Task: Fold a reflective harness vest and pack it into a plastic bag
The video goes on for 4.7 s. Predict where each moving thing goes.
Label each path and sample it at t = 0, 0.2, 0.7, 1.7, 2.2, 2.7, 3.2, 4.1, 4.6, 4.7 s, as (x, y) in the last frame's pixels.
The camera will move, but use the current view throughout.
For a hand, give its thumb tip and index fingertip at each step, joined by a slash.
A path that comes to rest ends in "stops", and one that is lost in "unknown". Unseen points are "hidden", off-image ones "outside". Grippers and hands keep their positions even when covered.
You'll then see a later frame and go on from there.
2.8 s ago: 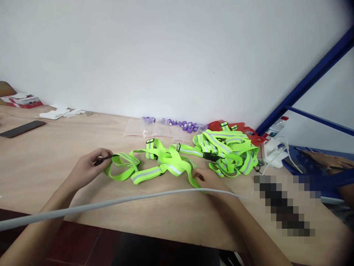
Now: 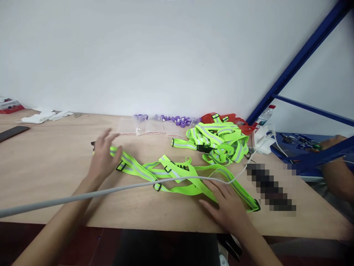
neon green reflective harness vest: (176, 176) (176, 174) (180, 172) (172, 168) (164, 168) (169, 171) (168, 163) (163, 157) stops
left hand: (122, 146)/(121, 135) (164, 179)/(173, 177) (180, 188)/(186, 172) (168, 156)/(168, 166) (143, 135)/(150, 133) (168, 162)/(172, 159) (169, 167)/(171, 163) (195, 201)/(189, 199) (183, 191)/(177, 194) (180, 187)/(175, 190)
right hand: (204, 197)/(203, 183) (202, 181)/(195, 177) (203, 166)/(200, 171) (190, 182)/(183, 164) (204, 202)/(190, 196) (203, 195)/(195, 192) (224, 185)/(220, 187) (208, 175)/(207, 178) (216, 168)/(219, 175) (215, 169)/(216, 175)

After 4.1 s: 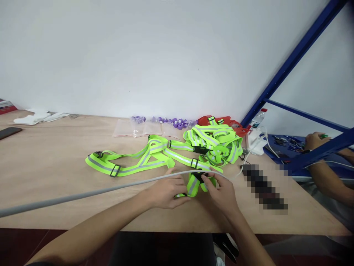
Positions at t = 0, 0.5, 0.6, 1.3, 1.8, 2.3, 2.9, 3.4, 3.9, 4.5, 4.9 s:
neon green reflective harness vest: (160, 158) (161, 159) (161, 159) (161, 159) (162, 159) (163, 161) (163, 162) (163, 163) (159, 160) (159, 161) (164, 169)
left hand: (191, 200)/(185, 199) (179, 191)/(173, 195) (176, 187)/(171, 190) (196, 193)/(200, 166) (182, 174)/(193, 169) (182, 174)/(189, 177) (192, 183)/(196, 179) (194, 196)/(182, 201) (185, 176)/(180, 184) (196, 159)/(196, 160) (175, 147)/(176, 146)
right hand: (203, 175)/(203, 178) (211, 168)/(214, 175) (210, 169)/(212, 175) (197, 178)/(195, 164) (207, 185)/(204, 172) (216, 170)/(215, 172) (197, 186)/(195, 187) (222, 180)/(227, 185) (206, 188)/(210, 189) (202, 198)/(208, 194) (222, 205)/(227, 204)

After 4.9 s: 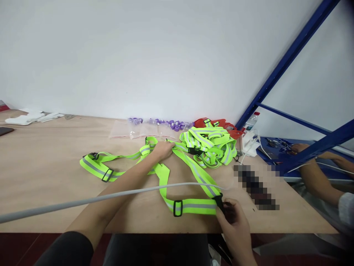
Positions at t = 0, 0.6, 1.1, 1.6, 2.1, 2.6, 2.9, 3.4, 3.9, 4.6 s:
neon green reflective harness vest: (160, 170) (161, 171) (163, 167) (157, 164) (152, 174) (161, 177) (165, 175) (166, 175) (168, 173) (170, 171)
left hand: (171, 149)/(172, 148) (178, 148)/(182, 142) (161, 152)/(166, 153) (143, 174)/(150, 171) (147, 190)/(148, 183) (163, 192)/(163, 194) (155, 197)/(153, 202) (166, 173)/(160, 173) (167, 178)/(167, 180) (169, 180)/(164, 184)
right hand: (216, 205)/(221, 205) (207, 214)/(198, 204) (212, 204)/(206, 196) (230, 188)/(230, 183) (230, 191)/(244, 176) (172, 210)/(172, 187) (197, 196)/(187, 178) (180, 178)/(178, 171) unknown

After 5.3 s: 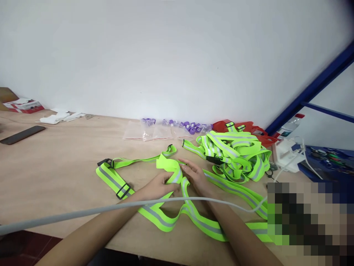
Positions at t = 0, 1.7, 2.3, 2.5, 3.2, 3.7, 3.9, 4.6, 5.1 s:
left hand: (181, 186)/(180, 186) (181, 180)/(184, 184) (182, 189)/(187, 200) (183, 192)/(187, 204) (184, 189)/(189, 195) (175, 171)/(176, 163) (169, 154)/(168, 142) (163, 142)/(161, 145) (161, 154)/(160, 149)
right hand: (181, 166)/(178, 160) (184, 167)/(190, 169) (179, 169)/(186, 175) (184, 158)/(181, 166) (179, 143)/(184, 138) (188, 135)/(190, 139) (191, 137)/(191, 137) (200, 156)/(200, 152) (193, 163)/(198, 159)

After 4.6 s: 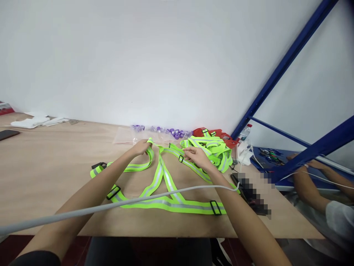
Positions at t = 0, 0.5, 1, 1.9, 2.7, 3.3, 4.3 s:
neon green reflective harness vest: (164, 176) (162, 175) (165, 157) (168, 135) (161, 142) (168, 159) (163, 142)
left hand: (153, 144)/(151, 147) (152, 152)/(151, 149) (128, 109)/(127, 106) (100, 71)/(106, 65) (165, 63)/(173, 60) (173, 122)/(184, 120) (134, 90)/(135, 95)
right hand: (183, 153)/(182, 151) (178, 161)/(181, 157) (206, 132)/(197, 129) (245, 101)/(235, 95) (173, 147)/(175, 139) (178, 137)/(188, 117) (204, 117)/(208, 121)

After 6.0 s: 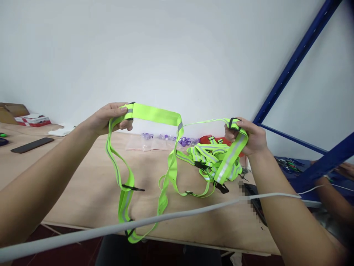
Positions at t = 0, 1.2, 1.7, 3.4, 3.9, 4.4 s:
neon green reflective harness vest: (174, 159) (172, 159) (172, 155) (175, 154) (176, 145) (170, 145)
left hand: (127, 109)/(130, 117) (139, 123)/(129, 117) (135, 118)/(135, 116) (127, 113)/(119, 110) (133, 115)/(121, 116) (129, 102)/(120, 105)
right hand: (235, 122)/(233, 127) (238, 125)/(235, 131) (234, 122)/(243, 130) (227, 142)/(230, 149) (233, 130)/(238, 132) (220, 147)/(221, 137)

